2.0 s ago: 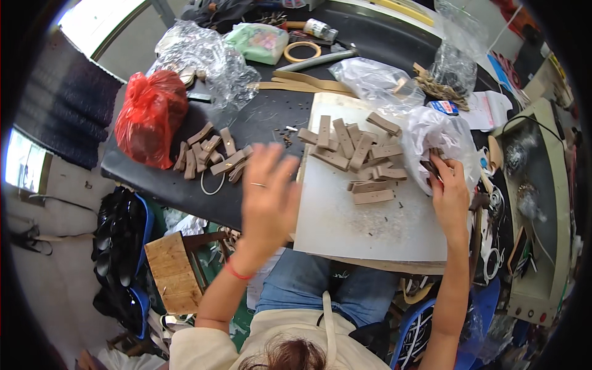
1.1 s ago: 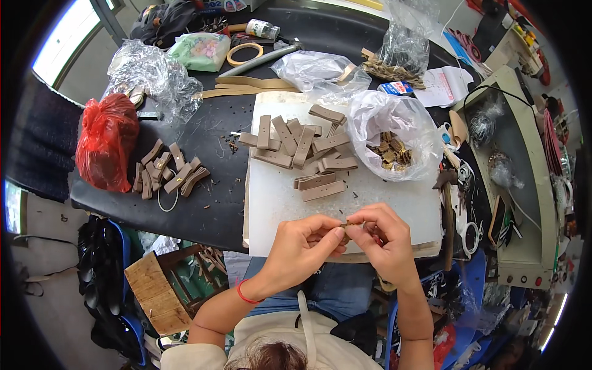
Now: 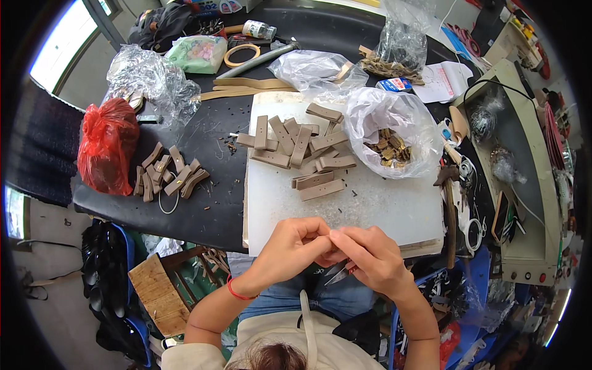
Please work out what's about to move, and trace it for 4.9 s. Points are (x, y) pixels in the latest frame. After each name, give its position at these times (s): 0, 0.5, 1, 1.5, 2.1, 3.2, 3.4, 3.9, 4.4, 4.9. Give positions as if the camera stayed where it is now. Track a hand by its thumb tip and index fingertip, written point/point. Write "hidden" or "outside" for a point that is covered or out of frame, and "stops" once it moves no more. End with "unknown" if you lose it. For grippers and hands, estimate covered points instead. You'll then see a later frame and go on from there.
red-handled thread snips: (340, 273) (373, 244) (384, 239) (382, 224) (387, 217) (345, 239) (344, 239) (379, 196) (407, 155) (354, 256)
folded taupe leather strap: (321, 190) (333, 200) (349, 220) (347, 223) (350, 233) (331, 227) (332, 232) (323, 242) (199, 191) (199, 191)
small brass clasp: (340, 233) (349, 231) (352, 231) (347, 232) (352, 238) hidden hidden hidden hidden hidden
small brass clasp: hidden hidden hidden hidden hidden hidden hidden hidden (392, 162) (337, 232)
left hand: (333, 238)/(332, 244) (323, 209)/(324, 198) (332, 220)/(341, 210) (346, 240)/(347, 216) (340, 246)/(346, 224) (332, 243)/(336, 219) (329, 247)/(331, 222) (315, 249)/(322, 230) (245, 196)/(247, 170) (333, 230)/(342, 235)
right hand: (347, 253)/(339, 234) (353, 239)/(354, 222) (355, 238)/(360, 227) (355, 232)/(359, 221) (360, 234)/(359, 215) (346, 247)/(351, 231) (350, 243)/(351, 245) (335, 249)/(339, 260) (402, 150)/(404, 140) (349, 246)/(344, 229)

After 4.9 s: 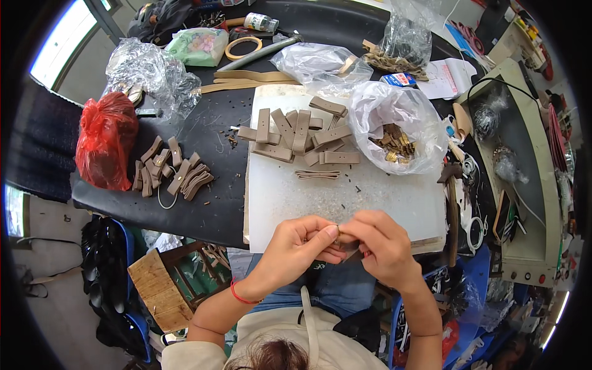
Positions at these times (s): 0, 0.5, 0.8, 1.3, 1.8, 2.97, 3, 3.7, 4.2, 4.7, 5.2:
red-handled thread snips: (356, 253) (361, 250) (381, 235) (382, 239) (386, 213) (372, 232) (372, 231) (346, 239) (401, 163) (416, 159) (383, 233)
folded taupe leather strap: (317, 174) (317, 174) (324, 173) (348, 216) (346, 221) (343, 222) (342, 221) (333, 227) (204, 179) (192, 178) (192, 178)
small brass clasp: (339, 228) (344, 224) (358, 223) (350, 229) (351, 230) hidden hidden hidden hidden hidden hidden
small brass clasp: hidden hidden hidden hidden hidden hidden hidden hidden hidden (400, 142) (353, 223)
left hand: (335, 227)/(344, 232) (336, 228)/(337, 223) (309, 184)/(312, 173) (335, 236)/(340, 208) (342, 239)/(341, 216) (334, 231)/(344, 212) (332, 230)/(341, 210) (330, 243)/(335, 217) (202, 186)/(201, 169) (311, 127)/(293, 98) (344, 234)/(346, 217)
right hand: (351, 243)/(346, 226) (353, 231)/(352, 212) (359, 229)/(362, 212) (355, 234)/(356, 223) (358, 229)/(365, 197) (361, 236)/(368, 217) (360, 238)/(369, 219) (352, 237)/(355, 243) (391, 160)/(400, 159) (404, 149)/(408, 141) (358, 228)/(358, 219)

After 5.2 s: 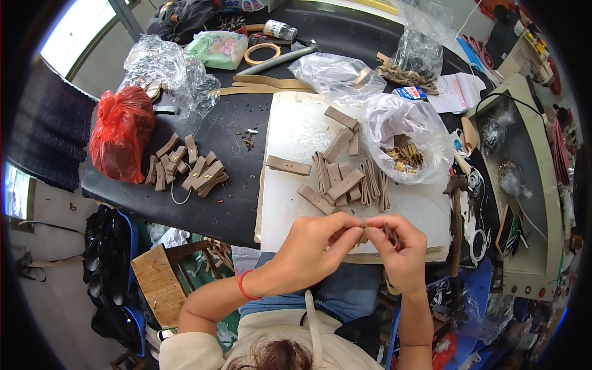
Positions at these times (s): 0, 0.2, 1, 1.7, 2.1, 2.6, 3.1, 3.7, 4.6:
red-handled thread snips: (392, 238) (361, 275) (384, 247) (389, 242) (395, 221) (390, 223) (394, 229) (350, 242) (388, 225)
folded taupe leather strap: (289, 166) (289, 166) (293, 164) (356, 221) (353, 224) (354, 235) (336, 230) (339, 236) (348, 233)
small brass clasp: (364, 227) (350, 242) (368, 225) (355, 235) (357, 233) hidden hidden hidden (348, 234)
left hand: (355, 236)/(357, 220) (345, 238)/(347, 244) (276, 163)/(288, 148) (342, 228)/(352, 214) (349, 241)/(352, 219) (355, 248)/(355, 226) (342, 239)/(351, 222) (339, 245)/(344, 225) (338, 244)/(347, 205)
right hand: (368, 232)/(369, 223) (358, 255)/(357, 238) (366, 233)/(370, 218) (359, 239)/(362, 229) (369, 225)/(378, 207) (364, 234)/(364, 223) (370, 230)/(377, 215) (355, 246)/(360, 239) (362, 232)/(359, 218)

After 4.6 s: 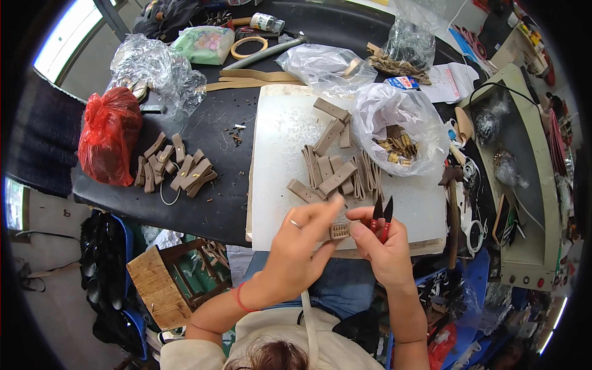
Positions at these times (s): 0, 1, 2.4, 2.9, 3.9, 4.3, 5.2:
red-handled thread snips: (381, 220) (396, 144) (344, 257) (383, 232) (363, 239) (369, 220) (360, 235)
folded taupe leather strap: (340, 229) (222, 159) stops
folded taupe leather strap: (305, 193) (305, 193) (305, 193) (312, 205) (328, 232) (329, 233) (323, 220)
small brass clasp: hidden hidden (332, 231) (361, 218) (334, 240) (336, 236) hidden
left hand: (331, 240)/(338, 201) (209, 172)/(203, 158) (326, 229)/(335, 227) (297, 196)/(302, 184) (327, 250)/(329, 222) (330, 246)/(328, 227) (322, 232)/(329, 211)
right hand: (354, 228)/(352, 214) (399, 141)/(400, 130) (351, 244)/(337, 225) (372, 221)/(367, 208) (344, 241)/(345, 232) (341, 235)/(346, 215) (350, 242)/(363, 219)

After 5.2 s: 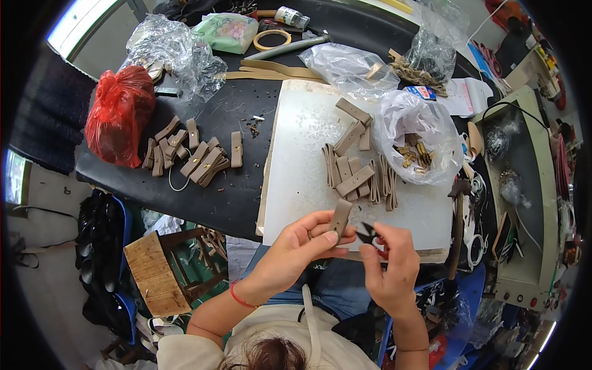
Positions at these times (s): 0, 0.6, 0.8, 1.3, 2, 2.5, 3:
red-handled thread snips: (373, 239) (356, 242) (374, 218) (412, 161) (349, 267) (342, 265) (385, 243)
folded taupe leather strap: (339, 220) (344, 228) (339, 232) (217, 156) (224, 160) stops
small brass clasp: hidden hidden hidden hidden (342, 244) (339, 239) (370, 221)
left hand: (336, 232)/(342, 212) (338, 244)/(343, 219) (337, 245)/(340, 225) (212, 164)/(210, 140) (338, 238)/(349, 239) (333, 238)/(344, 236) (333, 186)/(329, 176)
right hand: (362, 244)/(378, 222) (359, 238)/(357, 248) (354, 241)/(355, 248) (407, 160)/(416, 156) (353, 252)/(348, 234) (350, 259)/(350, 233) (371, 236)/(375, 210)

